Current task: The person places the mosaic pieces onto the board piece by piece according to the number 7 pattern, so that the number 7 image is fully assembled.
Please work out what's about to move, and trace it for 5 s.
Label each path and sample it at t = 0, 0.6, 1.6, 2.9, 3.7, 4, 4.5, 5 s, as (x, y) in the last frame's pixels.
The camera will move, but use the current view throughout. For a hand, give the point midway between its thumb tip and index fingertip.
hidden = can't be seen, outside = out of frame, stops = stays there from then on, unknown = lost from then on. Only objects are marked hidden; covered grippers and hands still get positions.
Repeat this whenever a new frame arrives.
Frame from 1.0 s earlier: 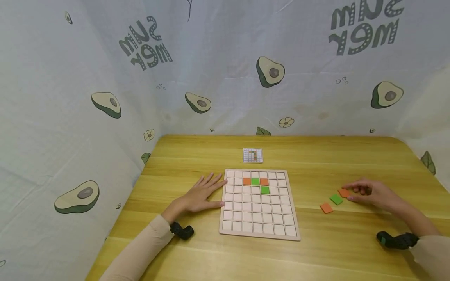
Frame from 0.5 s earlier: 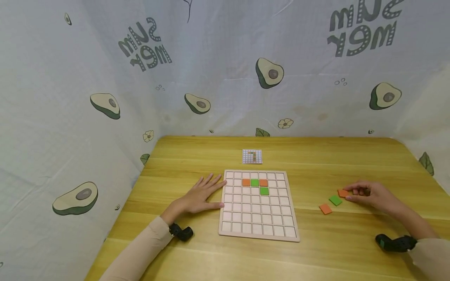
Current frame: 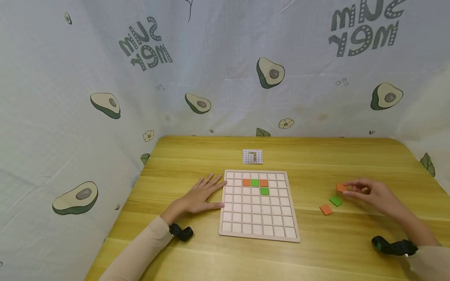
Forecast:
orange square mosaic tile: (341, 187) (324, 188) (282, 194) (266, 199) stops
right hand: (357, 191) (337, 192) (293, 197) (276, 201) (276, 201) (280, 199) (307, 191) (337, 194)

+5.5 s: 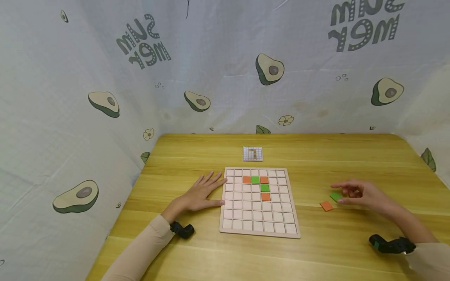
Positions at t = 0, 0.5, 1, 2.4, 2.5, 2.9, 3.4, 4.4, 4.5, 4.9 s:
green square mosaic tile: (336, 197) (337, 198) (338, 199) (308, 187) (304, 188) (290, 192) (276, 198) (267, 205) stops
right hand: (346, 195) (347, 198) (348, 200) (318, 190) (313, 191) (298, 196) (284, 201) (275, 208) stops

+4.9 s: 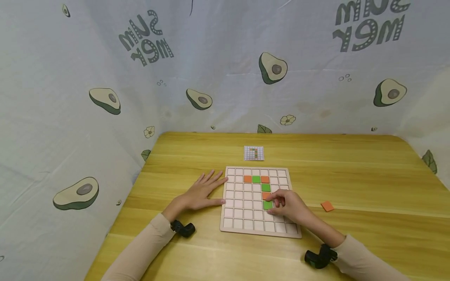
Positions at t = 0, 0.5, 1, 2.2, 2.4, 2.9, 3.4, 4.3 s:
orange square mosaic tile: (328, 206) (328, 206) hidden (328, 207) (328, 208) (325, 206) (313, 198) (274, 208)
right hand: (276, 208) (278, 206) (302, 200) (338, 208) (338, 209) (335, 208) (322, 201) (283, 211)

